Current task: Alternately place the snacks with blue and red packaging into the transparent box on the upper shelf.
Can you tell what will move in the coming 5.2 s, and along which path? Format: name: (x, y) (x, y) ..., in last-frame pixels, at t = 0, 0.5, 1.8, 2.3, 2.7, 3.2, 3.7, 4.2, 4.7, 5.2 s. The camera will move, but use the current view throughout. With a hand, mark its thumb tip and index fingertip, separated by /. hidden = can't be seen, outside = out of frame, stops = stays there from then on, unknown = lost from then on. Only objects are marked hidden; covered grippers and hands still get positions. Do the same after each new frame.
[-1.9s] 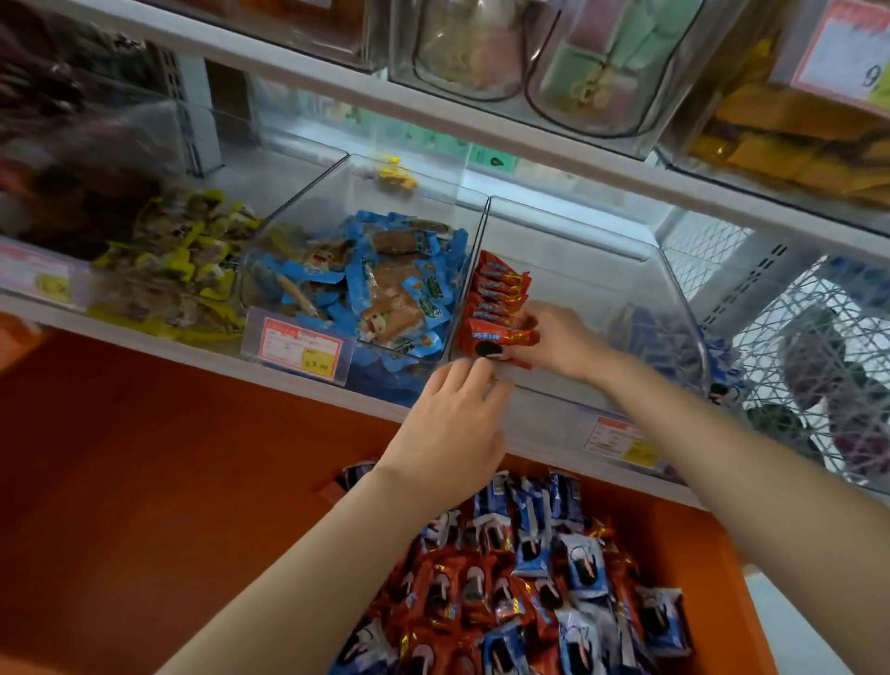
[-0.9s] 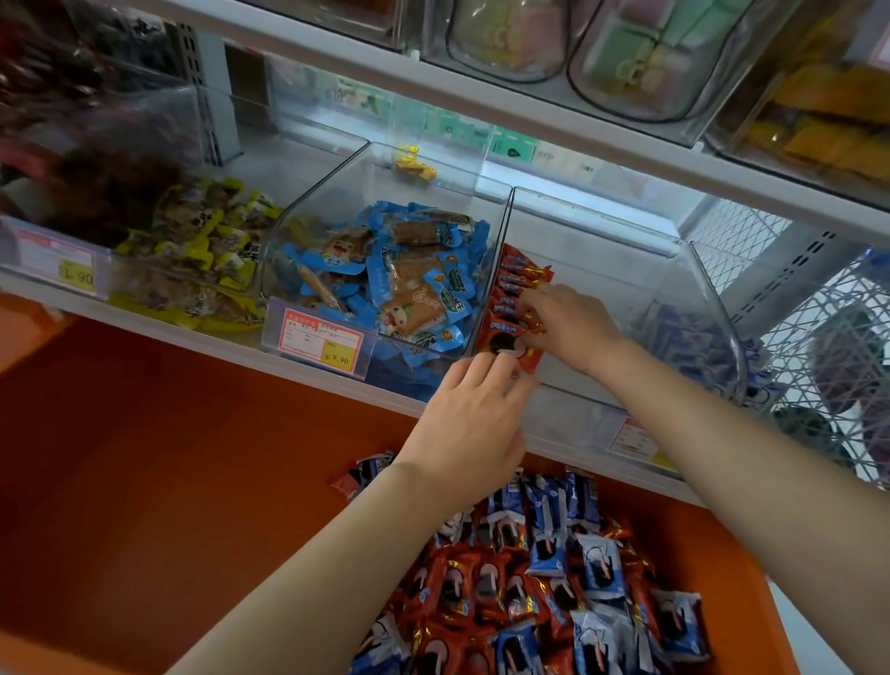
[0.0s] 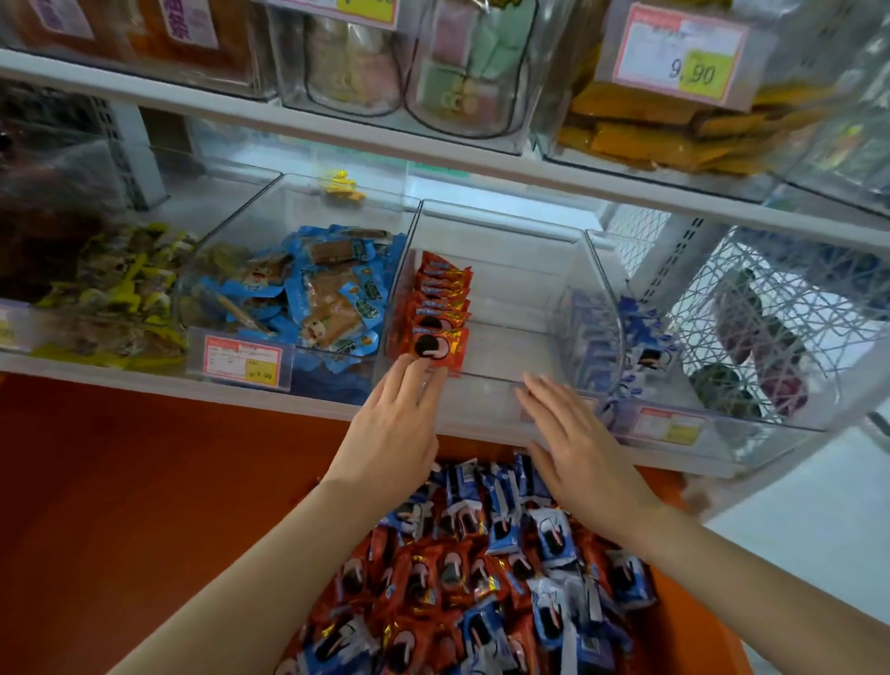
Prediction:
blue and white snack packet: (552, 536) (552, 536) (569, 523) (614, 508) (661, 498) (673, 464) (704, 400) (708, 350) (658, 356) (653, 363)
blue and white snack packet: (505, 532) (505, 532) (522, 541) (551, 546) (575, 537) (598, 520) (644, 411) (614, 399) (617, 400) (622, 395)
left hand: (421, 439)/(433, 373) (477, 560)/(496, 525) (531, 566)/(498, 537) (564, 563)/(527, 523) (589, 554)/(571, 532) (607, 534)/(586, 491) (631, 423)/(645, 395) (608, 410)/(610, 380) (614, 407)/(610, 375) (623, 401)/(609, 365)
right hand: (525, 442)/(518, 389) (574, 531)/(565, 489) (565, 531)/(574, 502) (617, 524)/(620, 495) (653, 509)/(657, 469) (657, 489)/(669, 442) (689, 412)/(704, 387) (700, 357)/(715, 347) (669, 373)/(673, 333) (655, 371)/(655, 346)

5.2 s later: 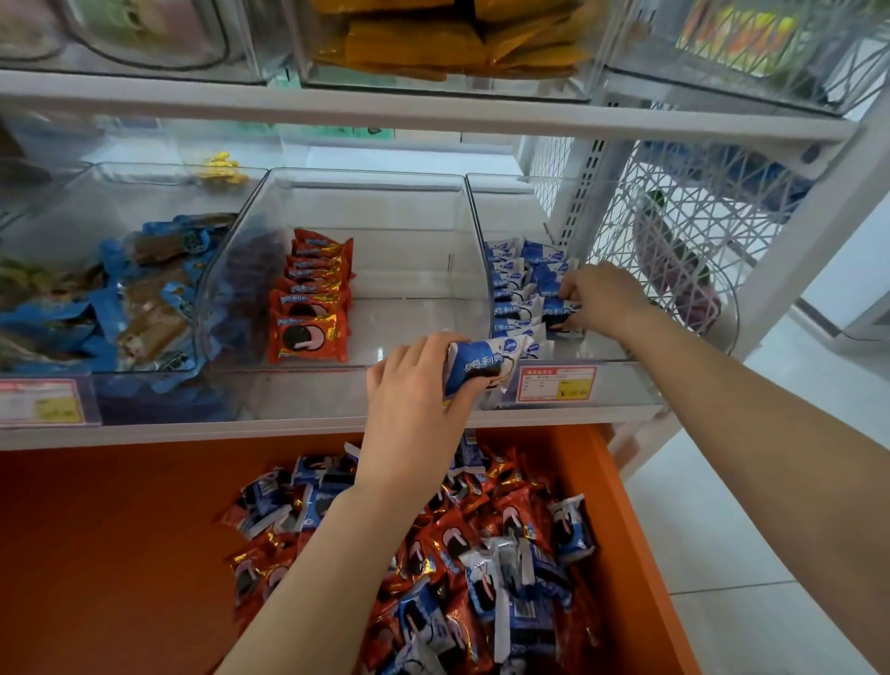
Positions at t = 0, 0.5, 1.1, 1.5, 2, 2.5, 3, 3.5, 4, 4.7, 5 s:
blue and white snack packet: (485, 362) (487, 366) (510, 371) (540, 389) (601, 292) (570, 326) (566, 328) stops
left hand: (486, 368)/(470, 329) (489, 367)/(473, 327) (505, 368)/(485, 334) (524, 368)/(512, 333) (500, 398)/(478, 349) (500, 388)/(474, 354) (497, 391)/(478, 341) (491, 395)/(483, 333) (450, 490)/(457, 411) (448, 533)/(435, 497) (462, 536)/(445, 506)
right hand: (563, 320)/(561, 292) (576, 310)/(570, 300) (527, 364)/(508, 346) (545, 403)/(543, 370) (597, 299)/(613, 274) (574, 337)/(579, 308) (574, 332)/(572, 306) (560, 310)/(559, 290) (568, 448)/(547, 401) (513, 509)/(519, 471) (510, 509)/(522, 475)

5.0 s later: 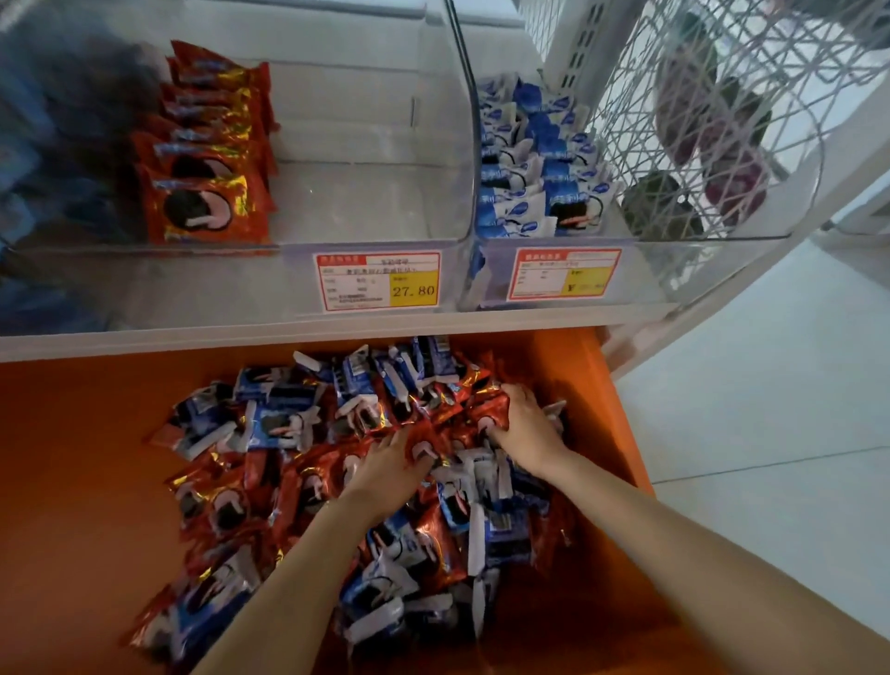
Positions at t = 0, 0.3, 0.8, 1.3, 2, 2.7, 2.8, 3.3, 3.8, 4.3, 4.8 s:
red snack packet: (488, 413) (490, 411) (497, 411) (488, 408) (478, 466) (499, 427) (496, 400) (257, 122) (200, 199) (199, 214) (201, 211)
red snack packet: (424, 445) (423, 445) (428, 454) (383, 427) (396, 444) (201, 402) (175, 379) (105, 338) (84, 314) (87, 306) (89, 300)
left hand: (432, 450)/(412, 417) (431, 445)/(401, 413) (425, 464)/(418, 456) (392, 419)/(376, 412) (418, 438)/(401, 434) (234, 414)/(186, 320) (203, 392)/(167, 296) (81, 355)/(102, 289) (61, 322)/(74, 262) (63, 318)/(68, 248) (65, 307)/(66, 236)
right hand: (485, 419)/(499, 382) (482, 421)/(502, 385) (484, 421)/(503, 394) (474, 397)/(496, 372) (479, 471)/(476, 422) (519, 461)/(509, 423) (510, 444)/(507, 397) (245, 143)/(303, 101) (200, 212)/(211, 165) (201, 231)/(208, 192) (202, 222)/(209, 182)

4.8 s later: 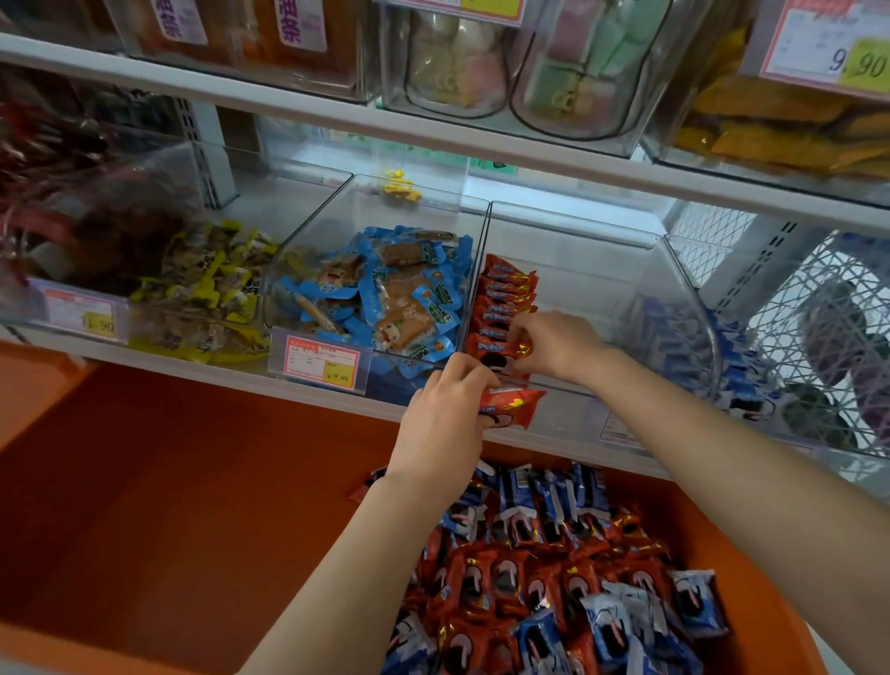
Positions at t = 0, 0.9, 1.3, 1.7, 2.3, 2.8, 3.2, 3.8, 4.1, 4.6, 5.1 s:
red snack packet: (509, 406) (555, 399) (575, 341) (505, 380) stops
blue and white snack packet: hidden hidden hidden hidden hidden hidden hidden (685, 610) (685, 610) (704, 588) (757, 587)
blue and white snack packet: hidden hidden hidden hidden hidden hidden hidden (605, 622) (605, 622) (609, 622) (624, 562)
left hand: (487, 406)/(497, 371) (539, 398)/(536, 343) (525, 417)/(520, 352) (515, 417)/(513, 367) (520, 414)/(519, 356) (517, 416)/(518, 360) (518, 461)/(515, 393) (569, 575)/(567, 530) (609, 625)/(601, 564) (616, 637)/(605, 599) (640, 577)/(625, 556)
right hand: (502, 363)/(507, 340) (548, 415)/(558, 391) (573, 348)/(585, 335) (505, 387)/(508, 362) (498, 372)/(506, 353) (539, 356)/(531, 350) (599, 473)/(585, 413) (651, 588)/(646, 541) (652, 636)/(652, 577) (653, 602)/(668, 547) (707, 588)/(712, 518)

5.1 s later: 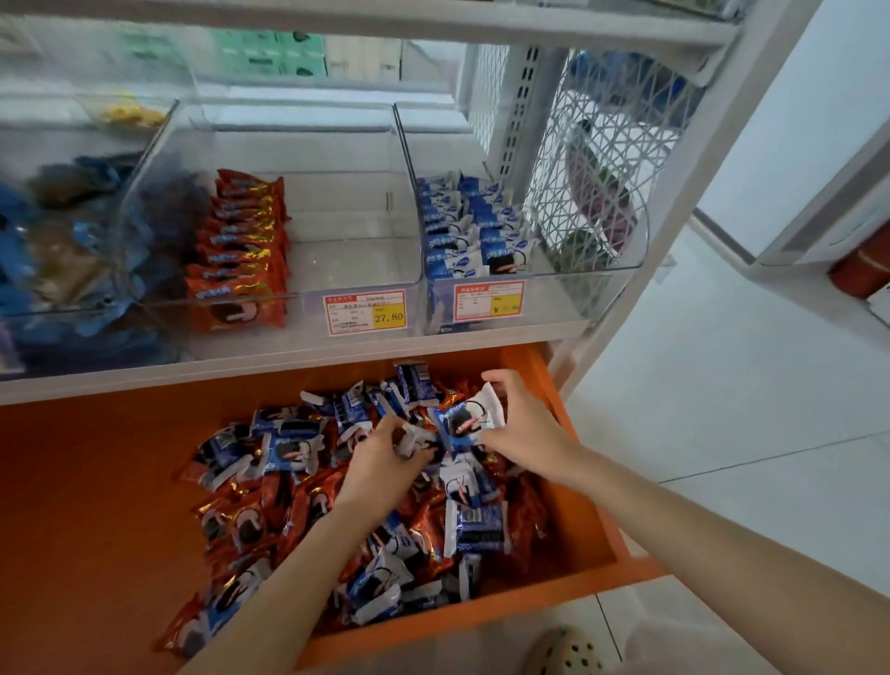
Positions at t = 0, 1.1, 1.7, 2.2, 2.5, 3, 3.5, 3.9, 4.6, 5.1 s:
blue and white snack packet: (469, 419) (487, 450) (517, 248) (516, 240) (500, 256) stops
blue and white snack packet: (413, 438) (412, 378) (365, 279) (358, 264) (347, 266) (376, 271) (387, 270) (442, 311) (448, 294) (453, 304)
left hand: (428, 446)/(413, 433) (434, 386)/(423, 360) (369, 275)/(352, 263) (366, 262)/(354, 246) (355, 261)/(342, 247) (385, 265)/(372, 263) (395, 259)/(370, 231) (445, 293)/(430, 268) (439, 298)/(434, 261) (408, 269)/(416, 283)
right hand: (476, 434)/(479, 372) (464, 429)/(465, 382) (513, 266)/(522, 234) (515, 252)/(521, 228) (504, 273)/(506, 247) (499, 276)/(495, 251) (502, 242)/(489, 224) (440, 305)/(436, 270) (486, 293)/(476, 258) (490, 304)/(480, 293)

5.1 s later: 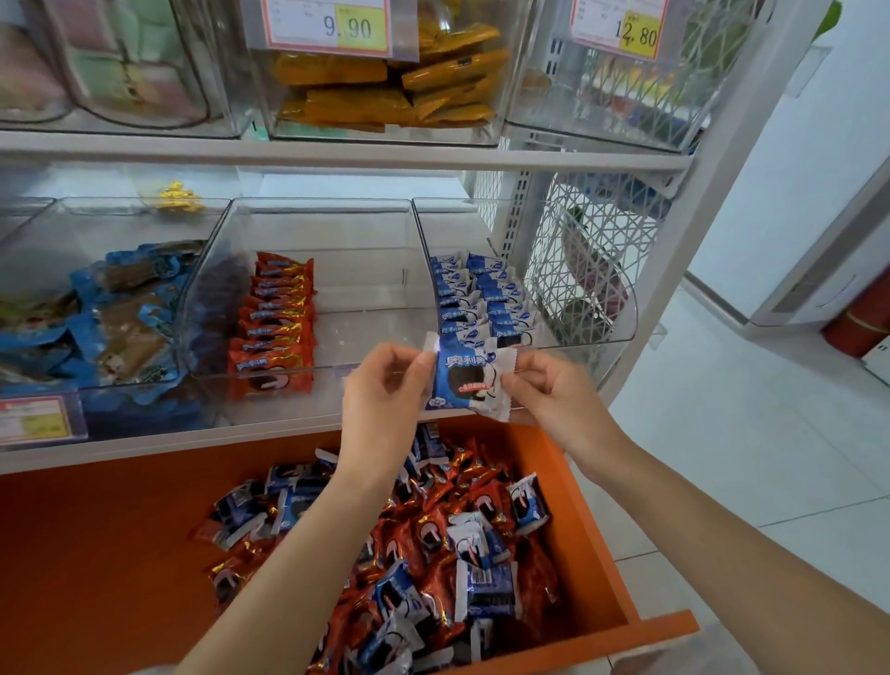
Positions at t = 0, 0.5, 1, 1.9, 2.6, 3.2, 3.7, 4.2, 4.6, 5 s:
blue and white snack packet: (467, 379) (517, 326) (513, 325) (510, 341) stops
red snack packet: hidden (430, 531) (430, 531) (430, 531) (430, 531) (430, 531) (430, 531) (429, 526) (434, 508) (447, 469)
red snack packet: hidden (399, 544) (399, 544) (399, 544) (399, 544) (399, 544) (399, 544) (398, 546) (399, 542) (393, 507)
left hand: (430, 351)/(437, 363) (437, 373)/(437, 344) (414, 388)/(409, 344) (423, 402)/(405, 367) (407, 402)/(409, 339) (375, 537)/(376, 498) (406, 545)/(403, 508) (394, 544)/(404, 532) (391, 536)/(393, 532) (391, 479)/(379, 472)
right hand: (500, 377)/(491, 368) (515, 340)/(522, 308) (519, 341)/(527, 320) (523, 343)/(512, 334) (521, 366)/(515, 344) (450, 487)/(435, 463) (433, 523)/(434, 490) (421, 535)/(430, 519) (422, 514)/(441, 503) (434, 466)/(457, 465)

